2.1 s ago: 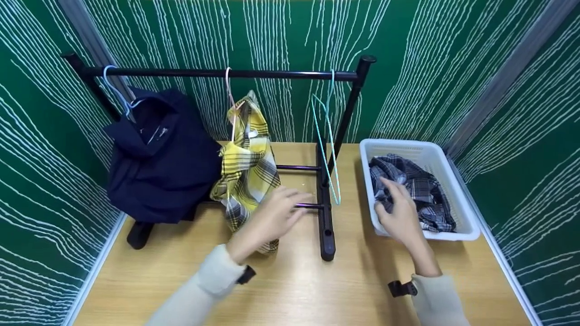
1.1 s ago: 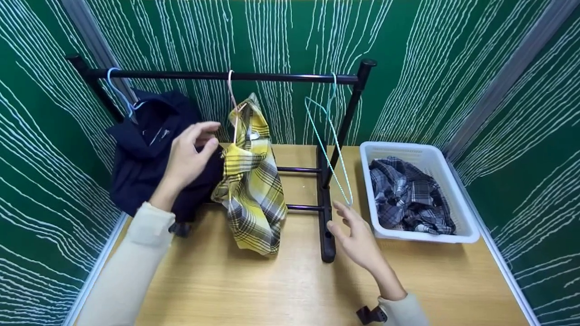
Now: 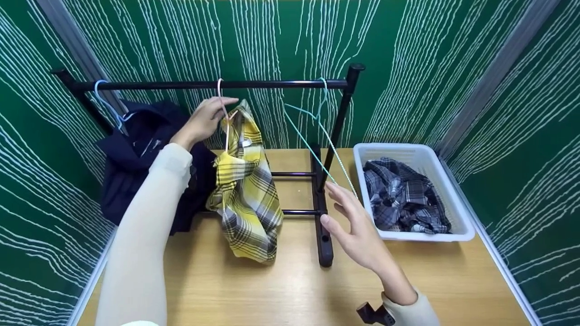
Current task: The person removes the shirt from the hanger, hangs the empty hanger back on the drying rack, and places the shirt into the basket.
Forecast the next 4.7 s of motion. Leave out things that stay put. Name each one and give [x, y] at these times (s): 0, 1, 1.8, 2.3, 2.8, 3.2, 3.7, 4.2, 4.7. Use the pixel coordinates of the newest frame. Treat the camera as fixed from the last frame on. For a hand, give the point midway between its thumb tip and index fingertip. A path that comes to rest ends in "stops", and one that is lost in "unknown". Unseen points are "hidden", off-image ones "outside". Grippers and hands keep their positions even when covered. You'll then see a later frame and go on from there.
yellow plaid shirt: [245, 185] [248, 187] [260, 188] [267, 185] [279, 184] [288, 188] [291, 196] stops
pink wire hanger: [227, 132] [234, 140] [247, 138] [259, 133] [277, 135] [285, 142] [287, 158] stops
left hand: [243, 105] [230, 121] [232, 124] [238, 115] [250, 117] [257, 130] [257, 148] [249, 154] [252, 152]
right hand: [335, 197] [334, 194] [338, 181] [344, 173] [348, 156] [341, 151] [338, 170] stops

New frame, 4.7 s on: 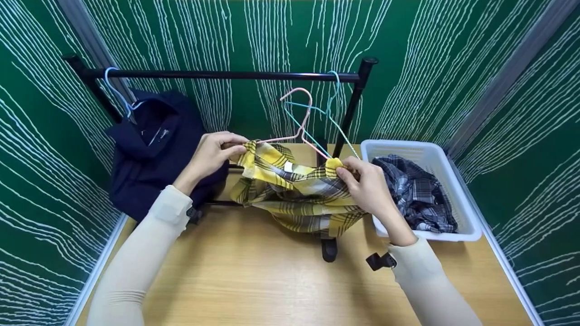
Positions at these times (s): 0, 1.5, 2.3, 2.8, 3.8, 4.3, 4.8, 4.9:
yellow plaid shirt: [298, 191] [290, 189] stops
pink wire hanger: [299, 153] [288, 156] [281, 157] [272, 157] [268, 155] stops
left hand: [259, 144] [297, 133] [292, 132] [283, 132] [274, 128] stops
right hand: [349, 168] [338, 168] [335, 173] [350, 180] [366, 187] [367, 192] [364, 196] [363, 197]

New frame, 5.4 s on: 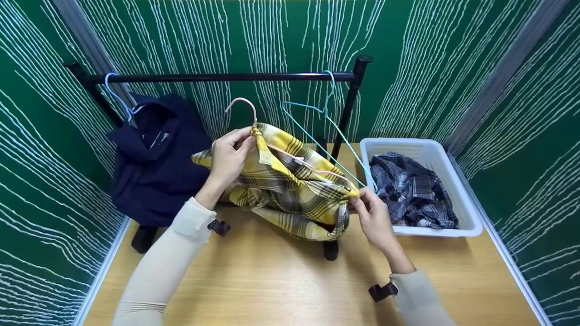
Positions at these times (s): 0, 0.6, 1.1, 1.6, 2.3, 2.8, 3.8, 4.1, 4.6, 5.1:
yellow plaid shirt: [285, 187] [287, 189] [278, 190] [274, 192] [280, 197] [283, 200] [284, 200] [281, 199] [281, 200] [279, 206]
pink wire hanger: [263, 159] [263, 162] [266, 157] [267, 160] [275, 165] [285, 169] [336, 158] [345, 158] [365, 153] [363, 152]
left hand: [269, 131] [268, 134] [267, 127] [272, 131] [284, 136] [291, 142] [287, 141] [279, 138] [275, 146] [282, 175]
right hand: [363, 197] [370, 190] [343, 206] [362, 179] [327, 164] [328, 168] [381, 159] [394, 160] [414, 158] [411, 156]

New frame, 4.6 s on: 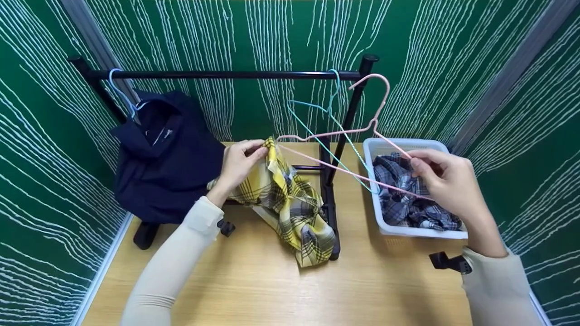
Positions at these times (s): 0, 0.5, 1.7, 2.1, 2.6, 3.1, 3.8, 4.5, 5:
pink wire hanger: [369, 153] [367, 152] [352, 147] [339, 144] [315, 127] [301, 118] [306, 124] [320, 128] [324, 129]
left hand: [279, 144] [285, 173] [231, 68] [229, 76] stops
right hand: [419, 158] [416, 157] [401, 155] [386, 153] [356, 136] [335, 131] [339, 142] [359, 141] [369, 142]

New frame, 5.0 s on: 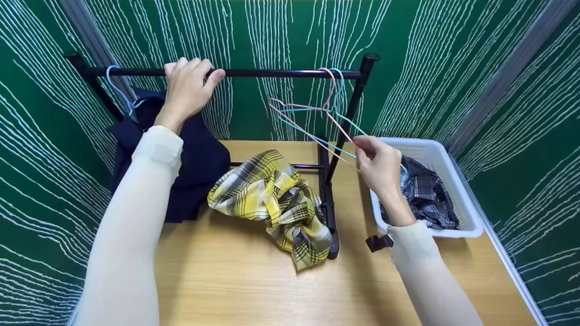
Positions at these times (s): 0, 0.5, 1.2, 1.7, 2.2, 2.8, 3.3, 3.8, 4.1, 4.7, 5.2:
yellow plaid shirt: [275, 203] [275, 203] [275, 203] [275, 203] [280, 202] [281, 200] [291, 196] [326, 207] [353, 217] [424, 216] [473, 177]
left hand: [228, 75] [228, 73] [235, 105] [266, 166] [279, 184] [282, 192] [290, 187] [324, 199] [345, 205] [413, 206] [455, 172]
right hand: [369, 141] [358, 156] [332, 198] [323, 217] [311, 226] [302, 219] [318, 208] [358, 217] [382, 220] [460, 218] [528, 165]

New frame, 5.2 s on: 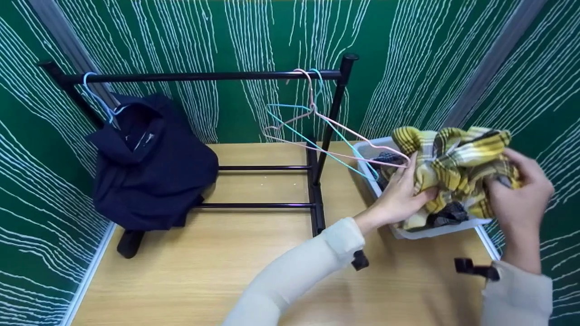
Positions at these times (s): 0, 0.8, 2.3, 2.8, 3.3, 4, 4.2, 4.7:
yellow plaid shirt: [453, 172] [412, 179] [399, 183] stops
left hand: [437, 168] [401, 181] [395, 206] [401, 198] [373, 195] [280, 186] [246, 175] [150, 123]
right hand: [506, 158] [444, 187] unknown

